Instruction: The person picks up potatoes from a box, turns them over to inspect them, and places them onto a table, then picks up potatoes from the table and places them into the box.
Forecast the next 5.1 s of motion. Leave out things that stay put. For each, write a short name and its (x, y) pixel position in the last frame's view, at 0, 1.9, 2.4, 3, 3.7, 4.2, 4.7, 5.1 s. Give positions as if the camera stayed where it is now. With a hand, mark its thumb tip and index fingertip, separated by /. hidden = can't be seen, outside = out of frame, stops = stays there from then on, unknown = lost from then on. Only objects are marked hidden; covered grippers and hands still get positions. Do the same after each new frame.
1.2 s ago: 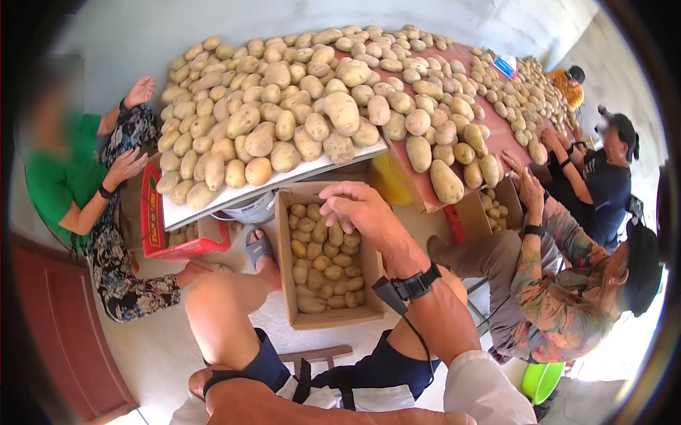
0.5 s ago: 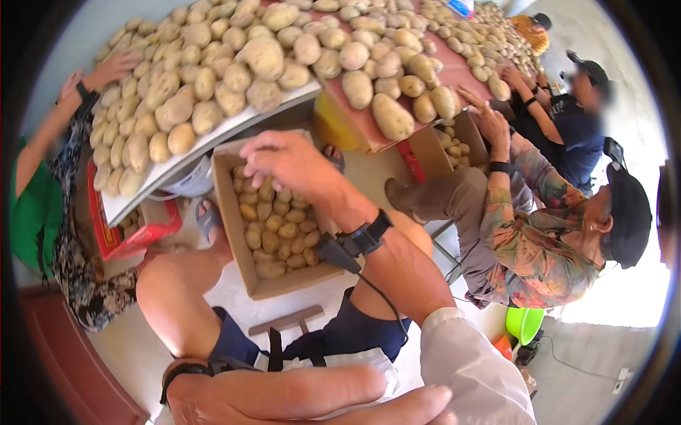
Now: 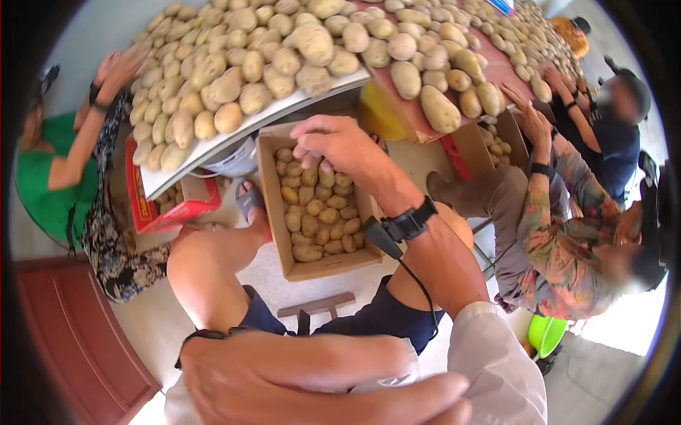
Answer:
oval yellow potato: hidden hidden hidden hidden (307, 216) (290, 5) (279, 13) (271, 19)
right hand: (307, 138)/(298, 136) (327, 177)/(328, 164) (324, 197)/(321, 182) (317, 212)/(314, 202) (301, 229)/(296, 230) (265, 41)/(250, 41) (321, 193)/(319, 192) (321, 227)/(325, 218)

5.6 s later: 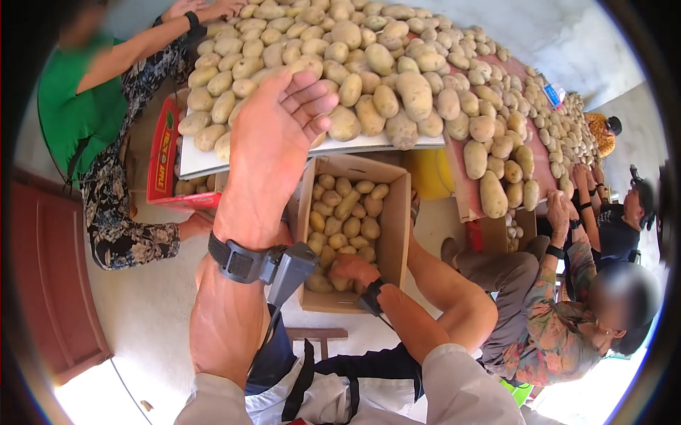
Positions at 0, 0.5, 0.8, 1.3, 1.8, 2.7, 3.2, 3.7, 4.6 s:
large oblong potato: (340, 276) (359, 222) (429, 42) hidden hidden (438, 51) (438, 51) (438, 51) hidden
long pale potato: (318, 283) (318, 283) (318, 283) (318, 283) (318, 283) (320, 287) (333, 263) (382, 71) hidden
left hand: (282, 74)/(309, 81) (283, 75)/(278, 106) (281, 79)/(278, 106) (266, 75)/(287, 81) (272, 66)/(302, 73) (277, 62)/(308, 69) (256, 64)/(281, 64) (254, 65)/(280, 65) (266, 61)/(285, 68)
right hand: (331, 275)/(336, 261) (356, 220)/(357, 205) (442, 58)/(451, 43) (372, 214)/(368, 208) (327, 281)/(323, 271) (312, 281)/(311, 270) (339, 256)/(332, 249) (380, 65)/(391, 60) (387, 222)/(386, 213)

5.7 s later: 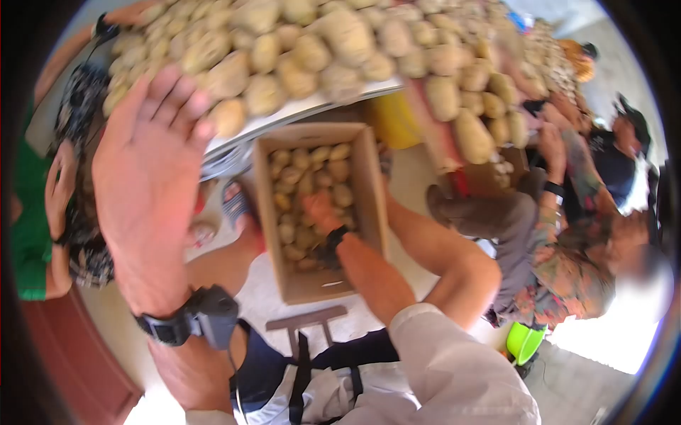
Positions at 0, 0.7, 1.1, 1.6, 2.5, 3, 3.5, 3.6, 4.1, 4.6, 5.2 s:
large elongated tan potato: (314, 204) (295, 241) (363, 114) (335, 96) (336, 91) (358, 122) (352, 153) (352, 158) (346, 169) (325, 158) (367, 137)
left hand: (141, 88)/(168, 77) (188, 55)/(218, 53) (308, 34)/(335, 45) (271, 30)/(289, 32) (311, 37)/(298, 38) (320, 49)/(315, 77) (346, 86)/(310, 114) (357, 93)/(314, 119) (355, 102)/(306, 138) (317, 81)/(278, 130) (393, 72)/(374, 58)
right hand: (306, 200)/(305, 200) (311, 245)/(294, 216) (422, 112)/(376, 98) (397, 119)/(384, 100) (385, 98)/(349, 79) (386, 110)/(382, 104) (362, 200)/(363, 155) (351, 204)/(359, 155) (349, 226)/(359, 170) (320, 207)/(333, 151) (383, 164)/(339, 153)

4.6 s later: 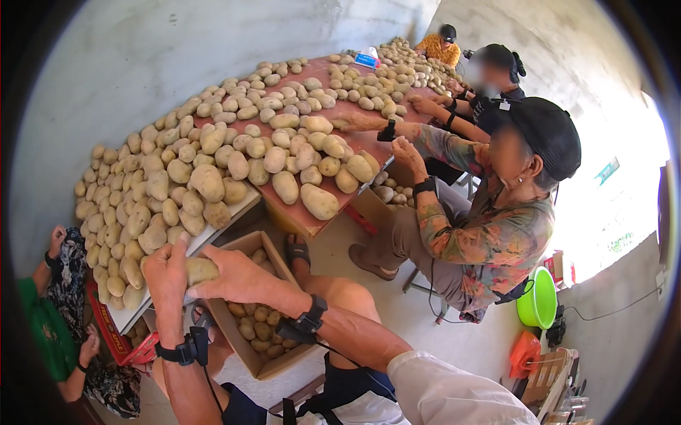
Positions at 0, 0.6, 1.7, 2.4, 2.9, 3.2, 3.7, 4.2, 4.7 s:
large elongated tan potato: (199, 271) (193, 259) (196, 255) (203, 259) (203, 264) (216, 261) stops
left hand: (180, 237)/(177, 265) (181, 235)/(185, 224) (166, 222)/(177, 237) (168, 226)/(177, 242) (170, 226)/(180, 249) (198, 233)/(205, 244) (184, 227)/(195, 247) (188, 230)/(192, 255) (189, 230)/(191, 257)
right hand: (199, 294)/(205, 266) (197, 268)/(197, 268) (191, 261)/(198, 238) (196, 254)/(214, 249) (208, 235)/(208, 257) (215, 233)/(211, 258) (208, 239)/(218, 234) (215, 227)/(225, 241) (214, 233)/(227, 242)

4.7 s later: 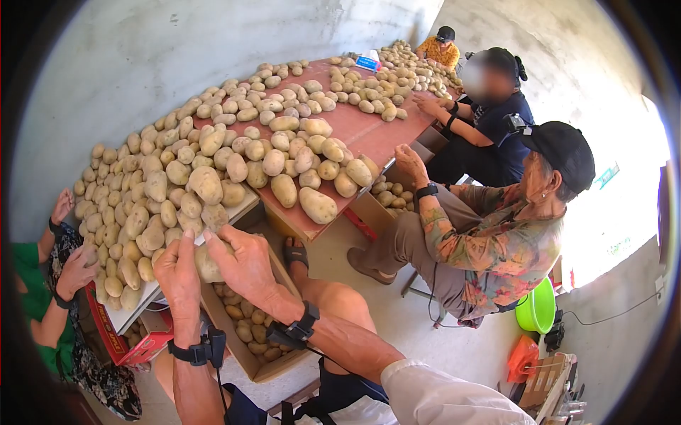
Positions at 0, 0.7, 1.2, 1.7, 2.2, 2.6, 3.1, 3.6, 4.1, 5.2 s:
large elongated tan potato: (210, 262) (209, 263) (204, 256) (206, 250) (203, 257) (207, 261) (205, 267) (193, 270) (252, 311) hidden
left hand: (185, 234)/(187, 261) (184, 236)/(186, 260) (188, 230)/(207, 243) (204, 242)/(201, 231) (184, 230)/(199, 236) (189, 229)/(203, 242) (186, 231)/(198, 249) (171, 231)/(185, 257) (164, 245)/(171, 254) (109, 255)/(122, 260)
right hand: (211, 238)/(223, 247) (210, 239)/(222, 248) (217, 231)/(227, 231) (229, 225)/(226, 243) (216, 239)/(223, 235) (223, 226)/(230, 240) (215, 233)/(228, 244) (202, 271)/(213, 257) (236, 317)/(250, 301) (231, 281)/(231, 279)

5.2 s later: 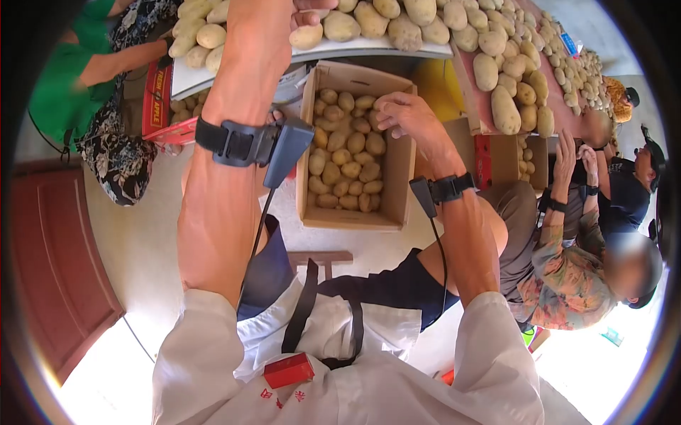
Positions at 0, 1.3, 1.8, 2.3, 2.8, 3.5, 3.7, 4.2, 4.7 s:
smooth oblong potato: hidden hidden hidden hidden (335, 160) (411, 38) (401, 57) outside outside
rounded brownish potato: hidden hidden hidden hidden hidden (374, 56) (356, 60) (330, 54) (326, 50)
left hand: outside outside outside outside outside (384, 33)/(383, 40) (358, 38)/(363, 48) (326, 29)/(337, 39) (318, 27)/(331, 36)
right hand: (385, 105)/(380, 103) (354, 139)/(354, 136) (329, 109)/(352, 100) (342, 130)/(351, 116) (346, 152)/(350, 141) (413, 41)/(411, 25) (408, 49)/(401, 43) (370, 12)/(378, 7) (356, 38)/(353, 31)

